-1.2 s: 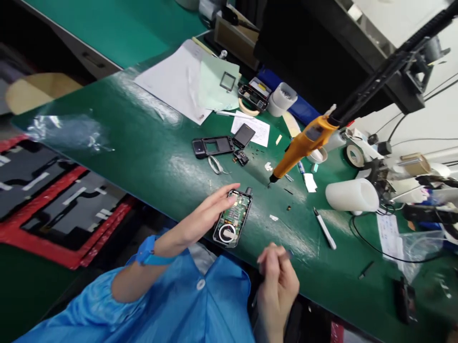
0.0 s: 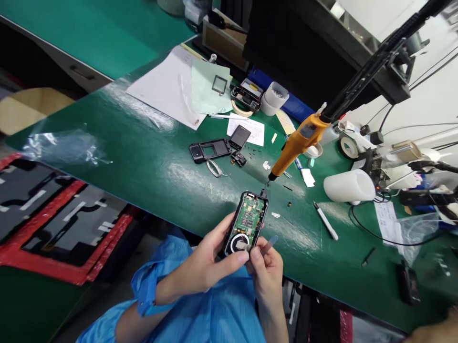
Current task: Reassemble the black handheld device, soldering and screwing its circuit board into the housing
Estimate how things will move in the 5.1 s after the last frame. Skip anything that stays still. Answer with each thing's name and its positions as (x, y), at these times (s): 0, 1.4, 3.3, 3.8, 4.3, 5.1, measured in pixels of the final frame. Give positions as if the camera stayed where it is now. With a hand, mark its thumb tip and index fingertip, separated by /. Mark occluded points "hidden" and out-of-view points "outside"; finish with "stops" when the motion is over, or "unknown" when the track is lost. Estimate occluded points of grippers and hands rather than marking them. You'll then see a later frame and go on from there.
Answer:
metal tweezers: (269, 245) (282, 226) (297, 240) stops
coil of solder wire: (214, 169) (214, 169) hidden (248, 240) (243, 235) (233, 238)
left hand: (246, 248)/(247, 209) (238, 220)/(252, 196) unknown
right hand: (253, 246)/(244, 248) (292, 231)/(285, 228) (258, 250)/(257, 241) (287, 254)/(280, 256) (284, 242)/(283, 233) (256, 244)/(250, 248)

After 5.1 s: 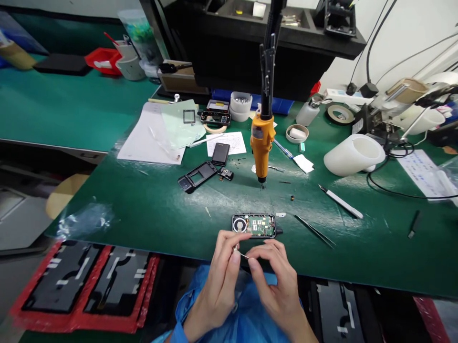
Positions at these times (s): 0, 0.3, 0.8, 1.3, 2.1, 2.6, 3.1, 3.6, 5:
coil of solder wire: (239, 252) (244, 255) (232, 265) (233, 280) (211, 271) (223, 277) (236, 284) (215, 273) (208, 256)
left hand: (232, 250)/(247, 237) (236, 255)/(243, 259) (242, 260)/(241, 275) (232, 271)/(226, 295) (209, 263)/(205, 288) (230, 269)/(231, 295) (235, 274)/(227, 294) (212, 256)/(205, 284) (206, 244)/(200, 264)
right hand: (254, 255)/(249, 261) (266, 252)/(262, 259) (251, 264)/(246, 266) (246, 278)/(245, 282) (292, 264)/(290, 262) (240, 284)/(241, 293) (261, 280)/(262, 289) (302, 264)/(304, 275) (281, 259)/(281, 267)

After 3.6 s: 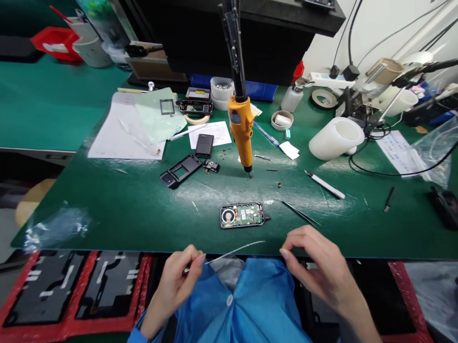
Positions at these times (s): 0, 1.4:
coil of solder wire: (206, 263) (197, 247)
left hand: (198, 248)/(193, 274) (191, 236)/(188, 256)
right hand: (287, 245)/(289, 255) (267, 243)/(268, 250)

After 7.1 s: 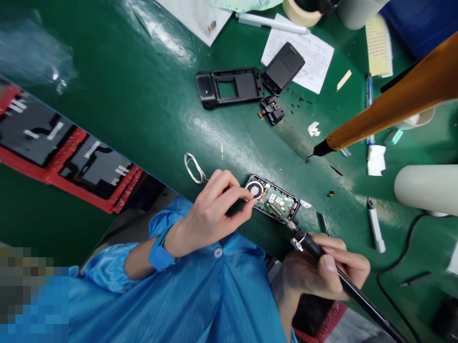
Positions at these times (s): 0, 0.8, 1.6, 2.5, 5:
black soldering iron: (318, 254) (313, 248) (314, 247) (323, 256) (328, 240)
right hand: (320, 252)/(324, 254) (318, 249)/(320, 251) (320, 250)/(321, 250) (330, 261)/(327, 268) (340, 237)/(337, 240)

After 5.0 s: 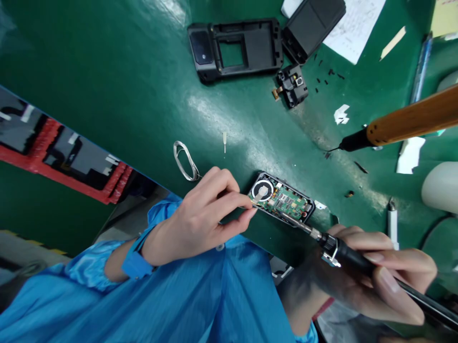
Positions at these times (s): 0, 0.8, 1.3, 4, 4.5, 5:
black soldering iron: (354, 260) (338, 246) (335, 245) hidden hidden (340, 244)
right hand: (371, 259)/(367, 263) (346, 242)/(352, 250) (350, 249)/(354, 252) unknown

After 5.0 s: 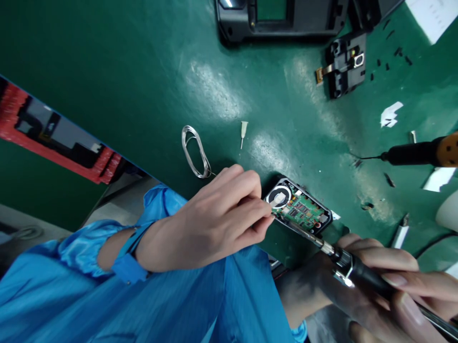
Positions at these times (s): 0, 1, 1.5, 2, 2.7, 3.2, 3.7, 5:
metal tweezers: hidden hidden (341, 242) (341, 242) hidden hidden hidden (235, 236)
coil of solder wire: (195, 152) (195, 151) (170, 117) (174, 108) stops
black soldering iron: (365, 274) (401, 294) (417, 303) outside outside outside outside (407, 329)
left hand: (267, 204)/(257, 222) (264, 204)/(255, 223) (273, 180)/(264, 178) (335, 288)/(338, 285) (355, 296)/(338, 290) outside outside (292, 235)/(298, 245)

